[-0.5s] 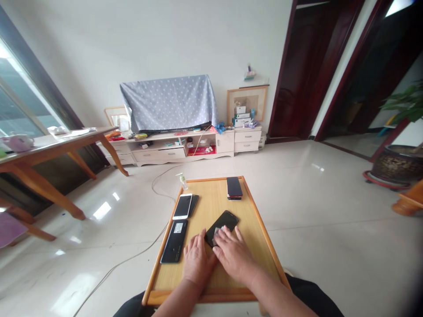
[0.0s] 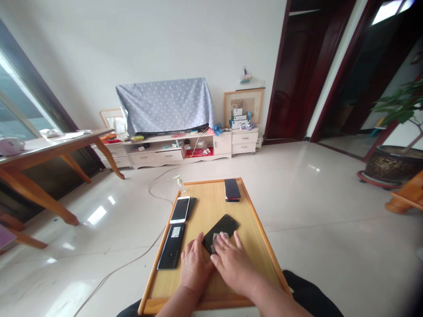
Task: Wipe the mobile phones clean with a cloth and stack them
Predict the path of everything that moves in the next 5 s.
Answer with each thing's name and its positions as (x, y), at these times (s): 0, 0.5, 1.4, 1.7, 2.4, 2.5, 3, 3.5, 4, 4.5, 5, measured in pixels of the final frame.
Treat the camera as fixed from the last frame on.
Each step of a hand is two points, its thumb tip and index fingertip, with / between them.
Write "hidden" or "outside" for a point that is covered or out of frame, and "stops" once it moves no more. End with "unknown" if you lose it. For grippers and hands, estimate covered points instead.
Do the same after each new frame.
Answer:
small grey cloth: (219, 239) (212, 242) (226, 219) (220, 235) (227, 232) (217, 245) (213, 236) (233, 232) (238, 226) (232, 230) (229, 232)
left hand: (209, 257)/(202, 234) (207, 257)/(202, 234) (213, 257)/(203, 233) (213, 256)/(204, 235) (210, 260)/(204, 237) (209, 260)/(205, 237) (209, 256)/(204, 235) (213, 256)/(209, 237) (215, 257)/(211, 239) (216, 257)/(211, 239) (219, 258)/(213, 243)
right hand: (215, 253)/(212, 238) (211, 255)/(205, 243) (225, 228)/(223, 218) (220, 245)/(216, 232) (222, 245)/(220, 235) (214, 256)/(209, 244) (211, 249)/(205, 239) (231, 243)/(230, 231) (241, 228)/(237, 221) (243, 225)/(236, 223) (234, 234)/(231, 237)

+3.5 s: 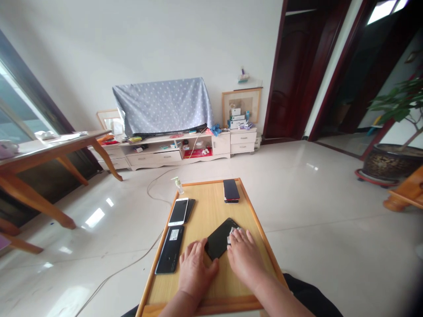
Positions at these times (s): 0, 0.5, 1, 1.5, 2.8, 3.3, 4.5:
black smartphone: (221, 239) (223, 238) (222, 242) (221, 244) (226, 249) (223, 250) (207, 271)
small grey cloth: (232, 235) (238, 229) (231, 233) (228, 235) (236, 224) (230, 229) (220, 242)
left hand: (212, 261)/(207, 241) (214, 262)/(210, 242) (215, 262)/(209, 243) (218, 263)/(212, 247) (207, 251)/(208, 250) (221, 270)/(212, 246) (200, 300)/(193, 269)
right hand: (230, 247)/(229, 235) (240, 231)/(236, 224) (242, 228)/(235, 226) (233, 238)/(230, 240) (239, 223)/(238, 225) (236, 233)/(231, 229) (217, 256)/(217, 244)

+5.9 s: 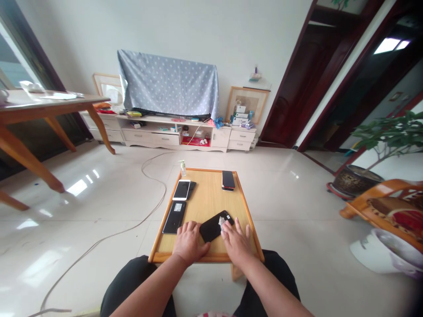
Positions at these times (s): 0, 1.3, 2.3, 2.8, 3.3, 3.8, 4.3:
small grey cloth: (223, 224) (206, 227) (231, 222) (227, 215) (228, 213) (232, 221) (226, 221)
right hand: (223, 233)/(221, 225) (208, 234)/(204, 223) (230, 234)/(229, 223) (224, 225)/(222, 218) (229, 220)/(228, 211) (236, 227)/(232, 226) (229, 226)/(227, 230)

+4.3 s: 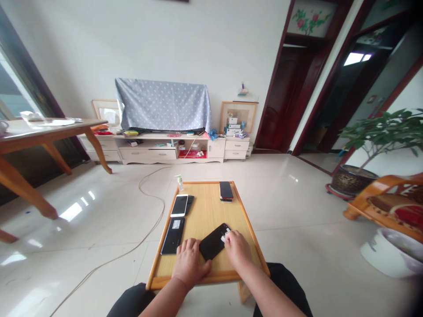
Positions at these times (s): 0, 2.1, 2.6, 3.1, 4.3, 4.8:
black smartphone: (215, 241) (222, 254) (223, 252) (225, 256) (221, 257) (225, 259)
small grey cloth: (225, 235) hidden hidden hidden (237, 235) (243, 226)
left hand: (208, 262)/(202, 243) (219, 273)/(211, 260) (220, 274)/(212, 258) (215, 275)/(214, 253) (224, 272)/(224, 269) (230, 275)/(229, 267)

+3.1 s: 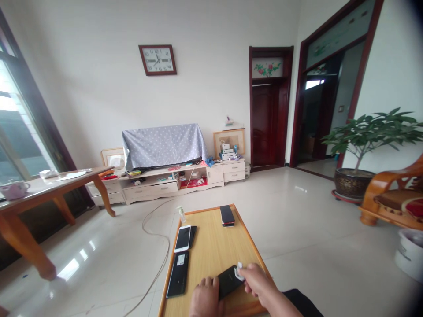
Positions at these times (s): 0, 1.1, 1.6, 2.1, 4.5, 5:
black smartphone: (229, 282) (219, 276) (220, 276) (212, 272) (203, 270) (201, 270)
small grey cloth: hidden (225, 250) (230, 242) (222, 261) (214, 283) (211, 283)
left hand: (220, 304)/(218, 281) (221, 290)/(222, 289) (223, 289)/(226, 286) (209, 279)/(211, 270) (199, 267)/(204, 264) (202, 270)/(206, 269)

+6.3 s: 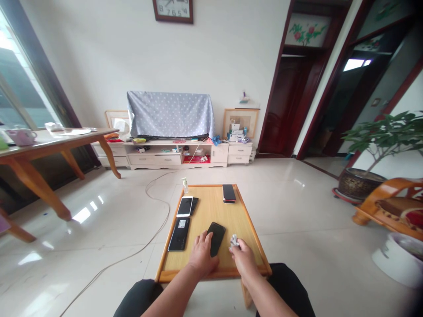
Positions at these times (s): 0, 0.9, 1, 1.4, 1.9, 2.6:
black smartphone: (215, 239) (215, 226) (216, 225) (215, 221) (211, 222) (216, 226)
small grey cloth: (234, 241) (219, 224) (214, 227) (217, 218) (216, 213) (215, 225)
left hand: (213, 258)/(212, 233) (213, 244)/(212, 229) (211, 242)/(212, 228) (210, 238)/(211, 226) (206, 236)/(210, 225) (210, 242)/(208, 228)
right hand: (231, 243)/(231, 240) (217, 230)/(215, 224) (213, 237)/(210, 227) (215, 227)/(213, 218) (214, 219)/(214, 212) (213, 237)/(211, 227)

